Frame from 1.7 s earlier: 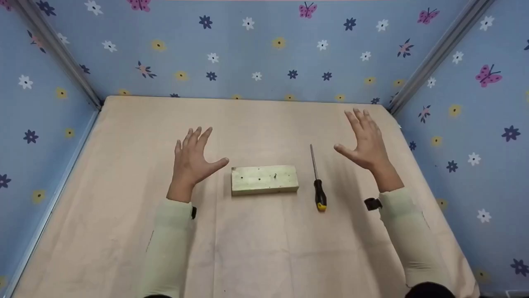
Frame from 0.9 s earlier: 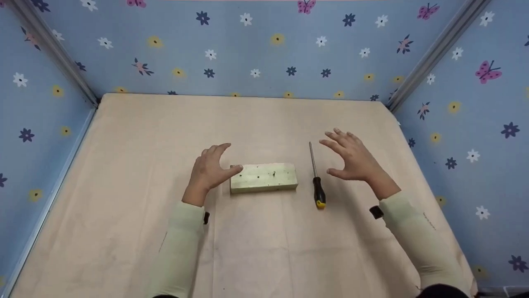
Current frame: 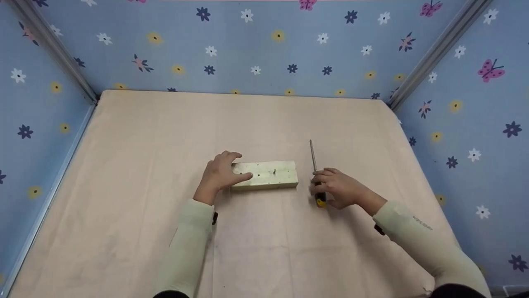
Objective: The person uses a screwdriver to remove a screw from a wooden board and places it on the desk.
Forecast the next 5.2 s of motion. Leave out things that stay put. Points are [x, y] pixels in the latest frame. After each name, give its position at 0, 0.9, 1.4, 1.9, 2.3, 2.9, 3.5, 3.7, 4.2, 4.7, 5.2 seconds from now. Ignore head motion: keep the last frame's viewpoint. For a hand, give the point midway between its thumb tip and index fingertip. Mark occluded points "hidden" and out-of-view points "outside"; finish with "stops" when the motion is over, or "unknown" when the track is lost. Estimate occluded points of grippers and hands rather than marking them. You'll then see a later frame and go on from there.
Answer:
black and yellow screwdriver: [317, 175] [316, 175] [316, 174] [320, 162] [312, 159] [315, 146] [310, 142] [306, 144] [297, 147] [292, 148] [290, 147]
right hand: [314, 192] [312, 195] [309, 194] [303, 177] [302, 158] [307, 142] [315, 127] [311, 128] [301, 132] [295, 133] [293, 132]

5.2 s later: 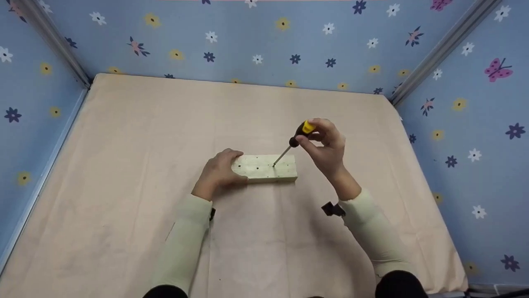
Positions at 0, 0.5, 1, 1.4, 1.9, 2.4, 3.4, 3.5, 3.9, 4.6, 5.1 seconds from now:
right hand: [296, 127] [293, 124] [287, 125] [290, 123] [295, 121] [294, 119] [298, 120] [298, 120] [293, 118] stops

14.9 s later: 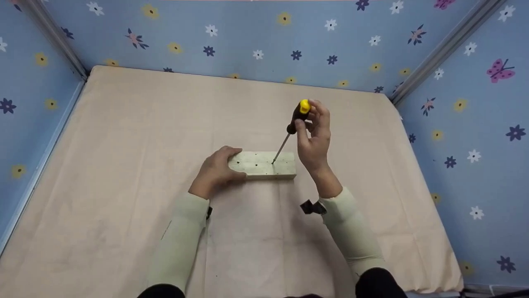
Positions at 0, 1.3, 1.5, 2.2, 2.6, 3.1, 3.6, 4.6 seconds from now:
black and yellow screwdriver: [291, 130] [292, 131] [295, 132] [292, 134] [291, 135] [288, 133] [290, 131] [303, 128]
right hand: [297, 106] [299, 109] [304, 110] [296, 113] [292, 113] [290, 111] [296, 108] [308, 95]

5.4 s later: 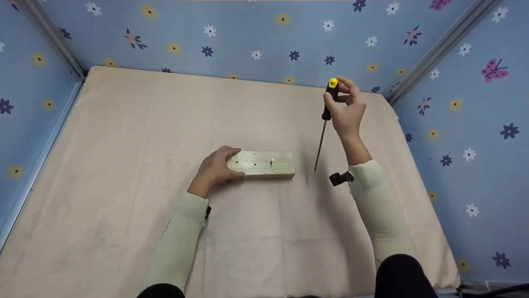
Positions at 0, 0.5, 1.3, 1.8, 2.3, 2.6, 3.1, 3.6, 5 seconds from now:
black and yellow screwdriver: [326, 120] [328, 130] [329, 145] [328, 152] [326, 153] stops
right hand: [325, 83] [325, 94] [324, 111] [321, 120] [320, 123] [319, 124] [319, 127] [318, 123] [282, 157]

